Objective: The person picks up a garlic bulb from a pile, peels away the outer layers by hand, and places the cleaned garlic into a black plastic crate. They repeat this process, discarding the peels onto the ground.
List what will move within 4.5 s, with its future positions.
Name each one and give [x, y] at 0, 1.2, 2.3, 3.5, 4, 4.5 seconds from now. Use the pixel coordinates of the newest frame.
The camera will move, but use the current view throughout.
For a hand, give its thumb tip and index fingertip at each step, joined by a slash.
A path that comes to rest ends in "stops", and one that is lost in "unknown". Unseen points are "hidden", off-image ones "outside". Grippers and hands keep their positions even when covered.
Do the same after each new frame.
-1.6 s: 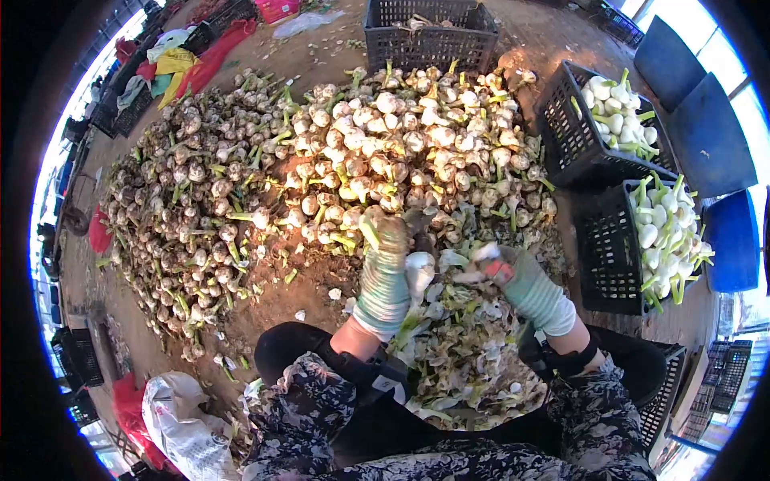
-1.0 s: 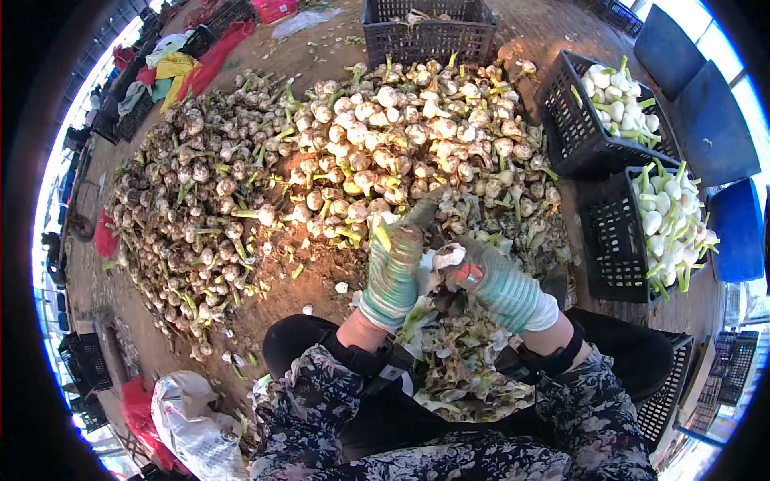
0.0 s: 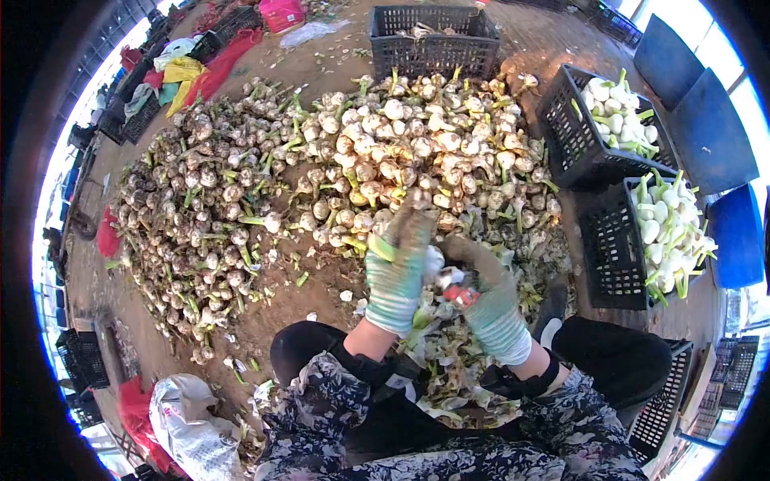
small red-handled knife: [457, 292] [463, 247] [470, 292] [492, 278] [491, 281] [499, 271]
garlic bulb with green stem: [430, 262] [441, 292] [435, 261] [451, 274] [433, 270] [452, 282]
left hand: [418, 224]/[420, 209] [434, 245]/[440, 234] [423, 235]/[428, 228] [449, 255]/[441, 213] [407, 231]/[423, 226] [440, 249]/[443, 220]
right hand: [452, 284]/[458, 244] [451, 244]/[458, 216] [464, 285]/[467, 244] [477, 279]/[470, 270] [482, 277]/[484, 252] [486, 270]/[466, 255]

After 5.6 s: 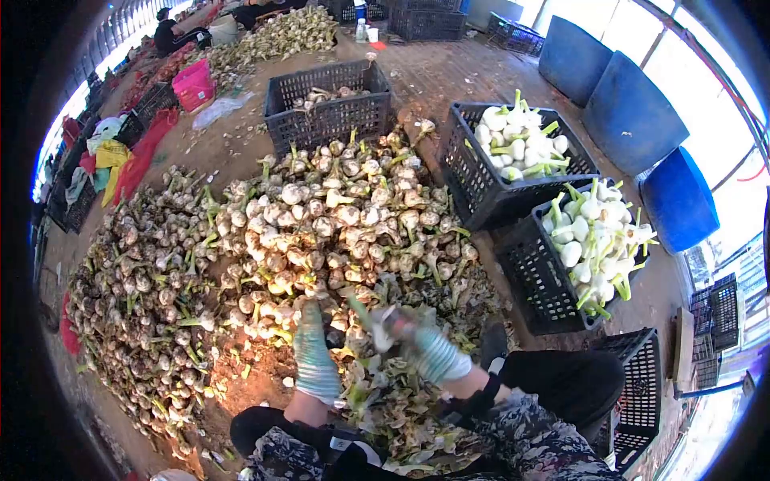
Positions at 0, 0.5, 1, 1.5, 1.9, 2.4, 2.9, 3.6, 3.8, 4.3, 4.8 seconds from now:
small red-handled knife: [397, 325] [383, 326] [369, 327] [353, 327] [365, 320] [372, 345] [359, 365] [409, 347] [403, 358] [381, 370] [382, 341]
garlic bulb with green stem: hidden hidden hidden [321, 304] [331, 326] [326, 333] [317, 354] [325, 375] [326, 371] [336, 357] [345, 359]
left hand: [309, 306]/[327, 304] [290, 296]/[307, 296] [304, 302]/[317, 301] [305, 306]/[316, 296] [334, 341]/[315, 315] [313, 350]/[315, 325] [305, 360]/[316, 335] [317, 394]/[333, 356] [313, 392]/[334, 350] [338, 384]/[333, 337] [353, 384]/[337, 336]
right hand: [390, 323]/[381, 310] [507, 211]/[493, 203] [407, 271]/[405, 266] [337, 320]/[341, 287] [350, 317]/[348, 301] [359, 341]/[358, 319] [348, 362]/[336, 337] [388, 352]/[375, 331] [397, 351]/[391, 332] [365, 369]/[359, 332] [366, 346]/[362, 314]

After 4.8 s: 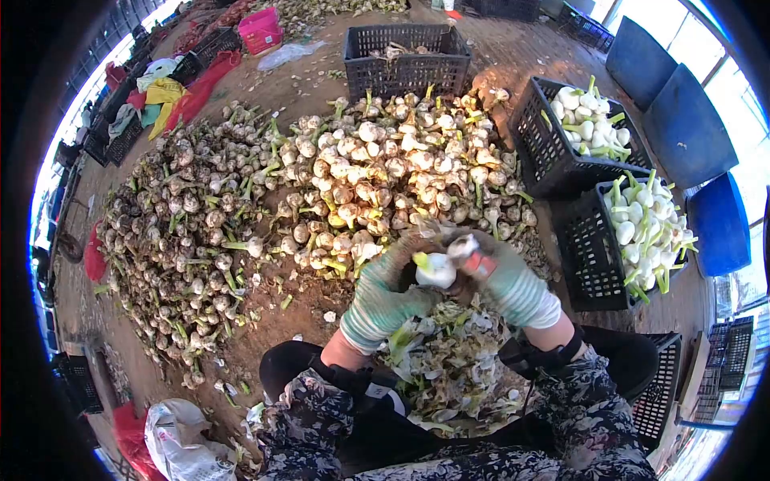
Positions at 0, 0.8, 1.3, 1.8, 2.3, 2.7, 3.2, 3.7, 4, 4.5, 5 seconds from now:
small red-handled knife: [473, 259] [439, 285] [444, 241] [475, 256] [471, 252] [448, 279] [449, 280] [461, 288] [433, 327] [594, 239] [465, 244]
garlic bulb with green stem: [436, 271] [407, 268] [421, 256] [413, 262] [415, 271] [414, 275] [416, 274] [413, 270] [406, 265] [569, 222] hidden
left hand: [440, 297]/[437, 242] [383, 239]/[407, 236] [421, 254]/[418, 234] [394, 239]/[407, 235] [402, 242]/[421, 239] [399, 242]/[419, 238] [407, 245]/[420, 244] [399, 245]/[412, 248] [395, 241]/[409, 247] [372, 234]/[382, 236] [384, 238]/[391, 238]
right hand: [458, 261]/[456, 231] [432, 290]/[430, 250] [434, 239]/[436, 221] [472, 245]/[457, 234] [458, 252]/[452, 235] [426, 276]/[432, 245] [429, 275]/[429, 251] [442, 289]/[447, 251] [438, 312]/[420, 287] [580, 238]/[561, 217] [466, 244]/[469, 232]

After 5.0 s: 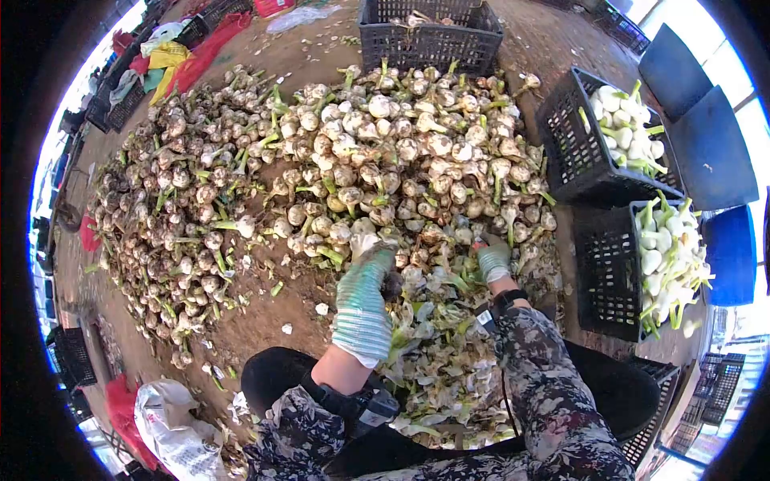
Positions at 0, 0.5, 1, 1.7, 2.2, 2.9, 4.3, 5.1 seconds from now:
small red-handled knife: [478, 245] [504, 268] [488, 296] [484, 324] [500, 329] [551, 354] [479, 327] hidden
garlic bulb with green stem: hidden [444, 266] [451, 284] [457, 293] [461, 307] [490, 349] [411, 318] [464, 297]
left hand: [385, 253]/[395, 250] [433, 263]/[441, 247] [456, 309]/[440, 260] [456, 306]/[441, 261] [442, 293]/[456, 286] [474, 353]/[487, 316] [371, 270]/[416, 274] [416, 268]/[431, 276]
right hand: [478, 246]/[483, 232] [492, 266]/[488, 235] [483, 293]/[482, 268] [472, 320]/[480, 276] [479, 327]/[480, 299] [530, 357]/[514, 335] [462, 331]/[471, 292] [482, 275]/[470, 264]

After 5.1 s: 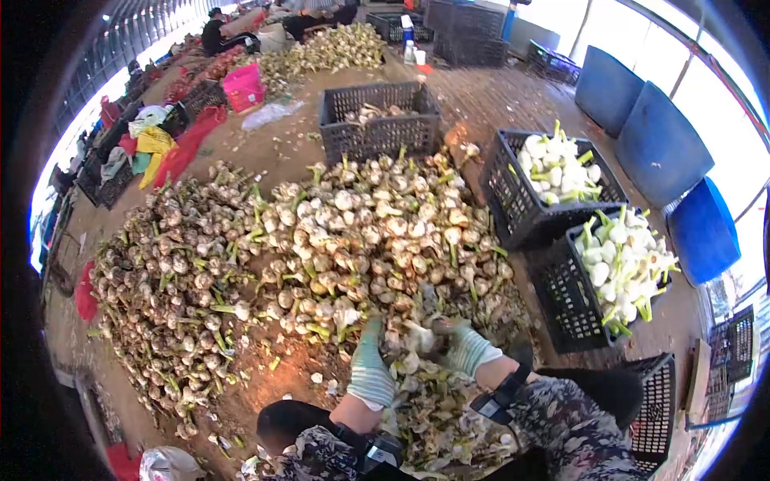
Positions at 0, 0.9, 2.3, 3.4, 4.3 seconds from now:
small red-handled knife: hidden [583, 399] hidden [641, 269] [431, 375]
left hand: [376, 316]/[391, 323] [423, 344]/[425, 352] [469, 308]/[465, 312] [328, 454]/[313, 446] [394, 444]/[385, 426]
right hand: [434, 319]/[426, 314] [582, 397]/[579, 392] [660, 345]/[648, 354] [639, 271]/[620, 258] [429, 382]/[433, 378]

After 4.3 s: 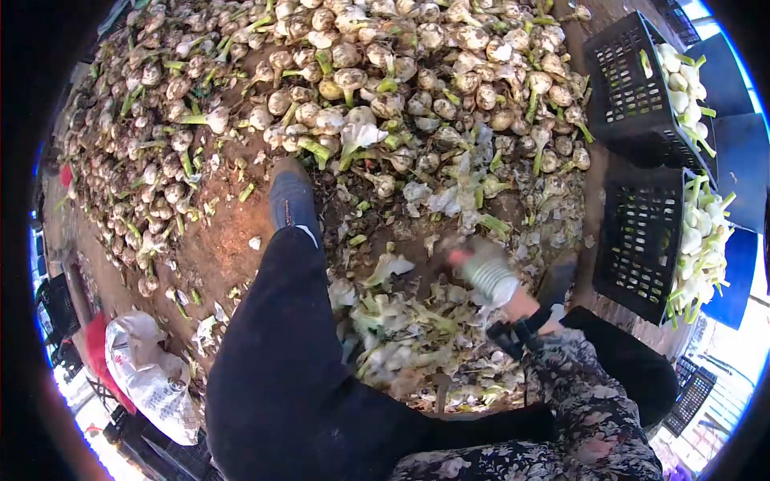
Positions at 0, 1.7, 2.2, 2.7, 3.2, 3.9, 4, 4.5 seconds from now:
small red-handled knife: [455, 255] [542, 289] [593, 476] [649, 277] [502, 182] [594, 427] [575, 433] [583, 438]
garlic bulb with green stem: hidden [478, 260] outside hidden hidden hidden hidden hidden
garlic bulb with green stem: hidden hidden hidden hidden hidden [504, 461] [506, 453] [540, 458]
left hand: [380, 348]/[375, 316] [133, 414]/[119, 402] outside unknown
right hand: [450, 265]/[454, 258] [540, 275]/[475, 242] outside/[574, 474] [644, 283]/[623, 258] [497, 181]/[509, 174] [571, 444]/[570, 399] [540, 453]/[550, 411] [568, 448]/[565, 418]

